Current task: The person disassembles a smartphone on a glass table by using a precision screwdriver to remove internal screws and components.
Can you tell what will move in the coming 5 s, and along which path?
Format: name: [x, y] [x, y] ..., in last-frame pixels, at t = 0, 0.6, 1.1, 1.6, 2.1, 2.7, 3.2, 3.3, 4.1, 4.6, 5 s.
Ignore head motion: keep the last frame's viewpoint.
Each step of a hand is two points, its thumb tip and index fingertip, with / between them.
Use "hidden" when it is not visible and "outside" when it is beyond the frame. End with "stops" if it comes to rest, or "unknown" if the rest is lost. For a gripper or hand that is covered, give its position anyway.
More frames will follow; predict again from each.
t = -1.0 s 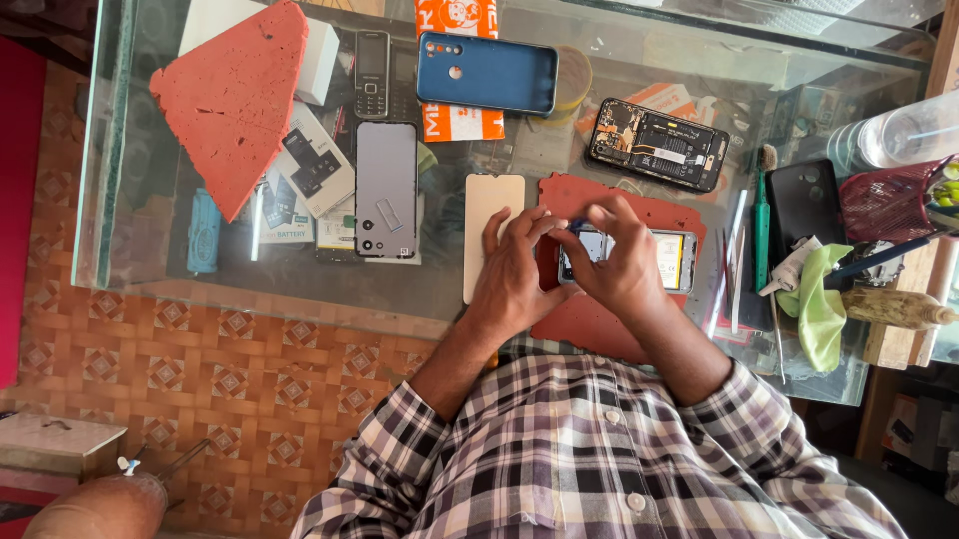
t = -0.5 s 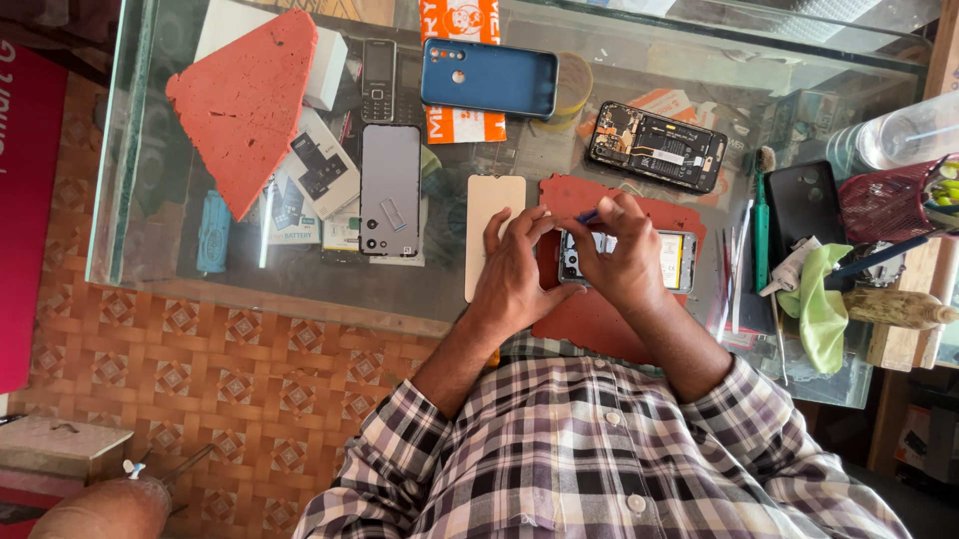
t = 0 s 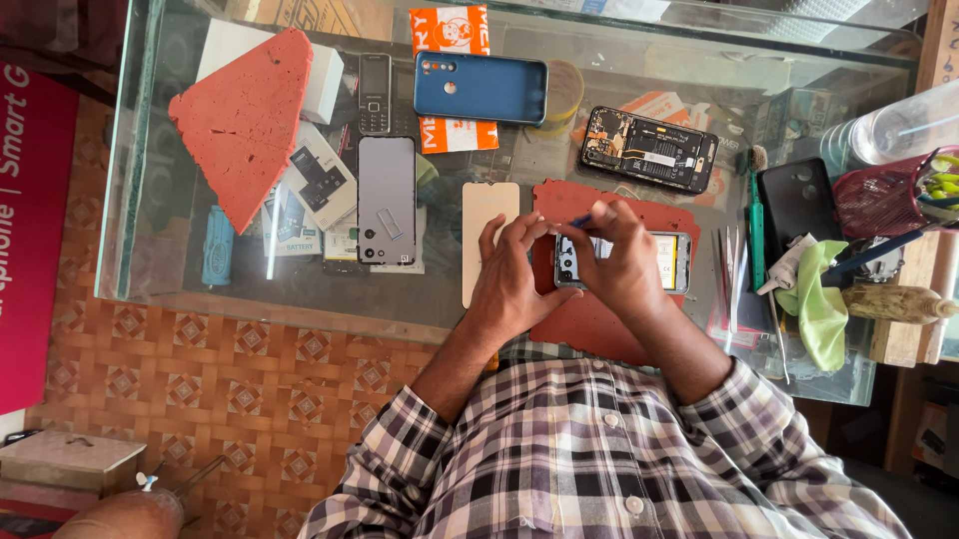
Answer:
blue precision screwdriver: [581, 223] [596, 226] [592, 225] [634, 224] [628, 223] [623, 226] [619, 226] [621, 227] [641, 236] [633, 254] [624, 257]
right hand: [576, 226]/[604, 207] [590, 234]/[625, 213] [587, 229]/[612, 214] [620, 234]/[659, 215] [608, 227]/[655, 211] [615, 232]/[644, 214] [610, 233]/[640, 217] [605, 225]/[639, 208] [626, 246]/[668, 228] [621, 264]/[661, 250] [602, 271]/[650, 253]

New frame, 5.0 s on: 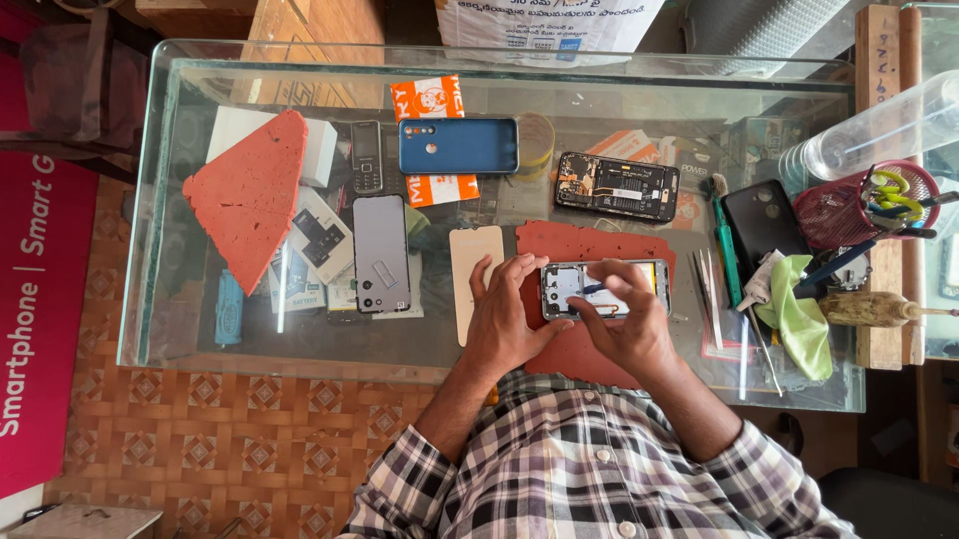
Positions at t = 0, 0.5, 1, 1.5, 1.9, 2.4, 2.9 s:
blue precision screwdriver: [595, 287] [612, 286] [604, 308] [594, 314] [594, 311] [589, 307] [566, 311]
right hand: [579, 302]/[615, 282] [601, 300]/[636, 283] [596, 317]/[625, 301] [593, 319]/[616, 306] [590, 312]/[614, 302] [583, 317]/[612, 298] [568, 322]/[581, 304]

